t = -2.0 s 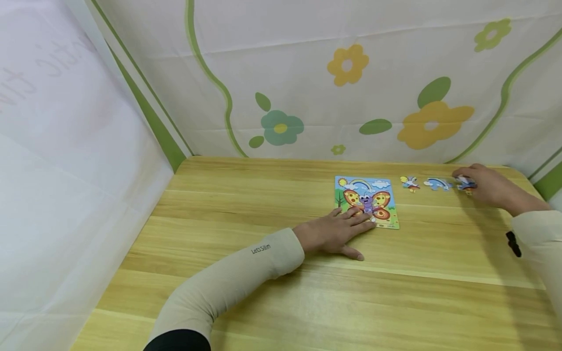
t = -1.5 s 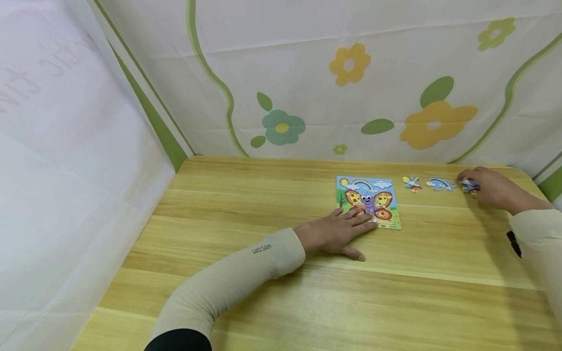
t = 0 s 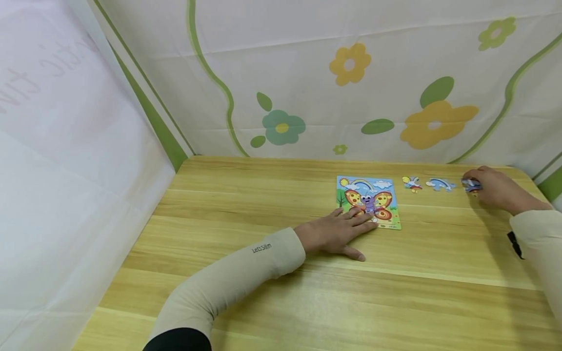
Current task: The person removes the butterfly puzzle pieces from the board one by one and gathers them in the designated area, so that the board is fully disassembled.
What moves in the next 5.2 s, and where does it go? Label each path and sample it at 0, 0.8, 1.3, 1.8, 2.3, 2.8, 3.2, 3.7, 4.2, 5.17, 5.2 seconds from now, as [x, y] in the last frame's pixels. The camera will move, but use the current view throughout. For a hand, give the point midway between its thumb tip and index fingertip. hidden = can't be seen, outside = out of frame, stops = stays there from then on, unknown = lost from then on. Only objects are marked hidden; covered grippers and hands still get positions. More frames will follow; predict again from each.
right hand: [478, 185] [427, 174] [390, 177] [365, 185] [354, 195] [352, 199] stops

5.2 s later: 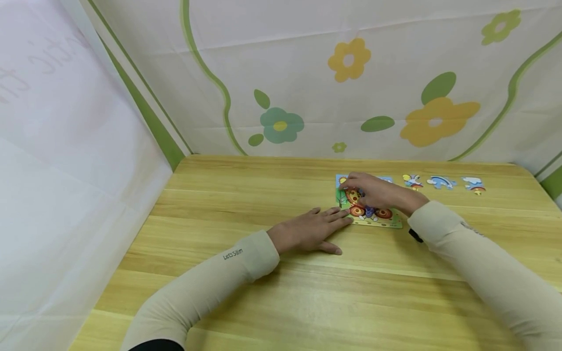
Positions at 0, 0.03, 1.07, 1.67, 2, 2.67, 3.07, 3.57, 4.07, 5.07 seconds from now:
tree and wing puzzle piece: [350, 197] [349, 197] [349, 196] [352, 195] [362, 194] [390, 196] [407, 196] [414, 198] [420, 200] [420, 201]
right hand: [349, 197] [349, 197] [350, 194] [354, 191] [365, 190] [394, 191] [410, 192] [418, 195] [424, 196] [424, 198]

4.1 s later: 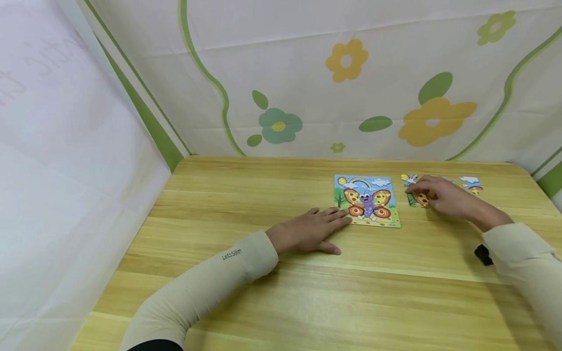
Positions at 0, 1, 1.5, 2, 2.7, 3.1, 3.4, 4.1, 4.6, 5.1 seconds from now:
right hand: [422, 196] [422, 197] [422, 197] [410, 192] [387, 190] [375, 192] [370, 193] [369, 195] stops

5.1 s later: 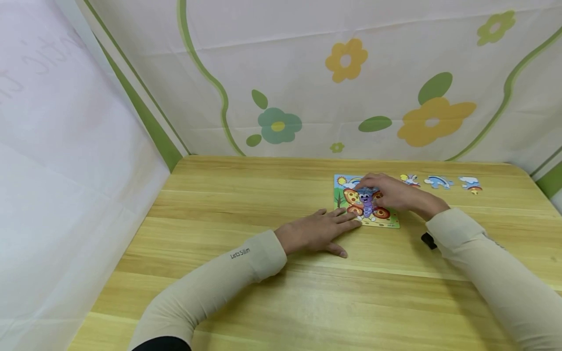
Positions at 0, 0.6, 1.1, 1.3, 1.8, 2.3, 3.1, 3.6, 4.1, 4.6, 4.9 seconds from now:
purple butterfly face puzzle piece: [366, 199] [366, 198] [366, 198] [366, 198] [366, 197] [366, 197] [367, 195] [379, 191] [397, 193] [413, 194] [427, 196]
right hand: [364, 196] [364, 197] [366, 196] [366, 195] [364, 194] [363, 194] [366, 191] [377, 186] [398, 187] [412, 189] [428, 191]

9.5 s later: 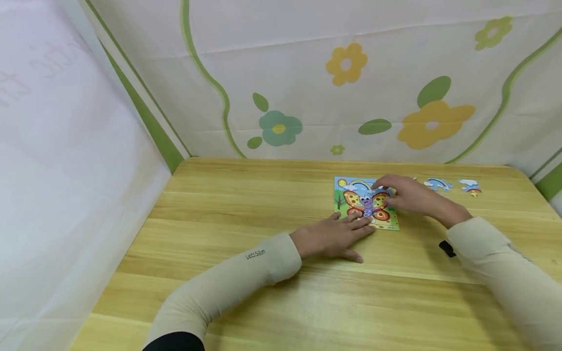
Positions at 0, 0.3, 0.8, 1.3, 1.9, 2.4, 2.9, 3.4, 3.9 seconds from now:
spotted yellow wing puzzle piece: [382, 200] [382, 200] [382, 200] [382, 199] [382, 200] [382, 200] [382, 200] [384, 198] [400, 195]
right hand: [379, 195] [377, 197] [376, 201] [376, 202] [376, 203] [377, 204] [377, 204] [378, 202] [393, 198]

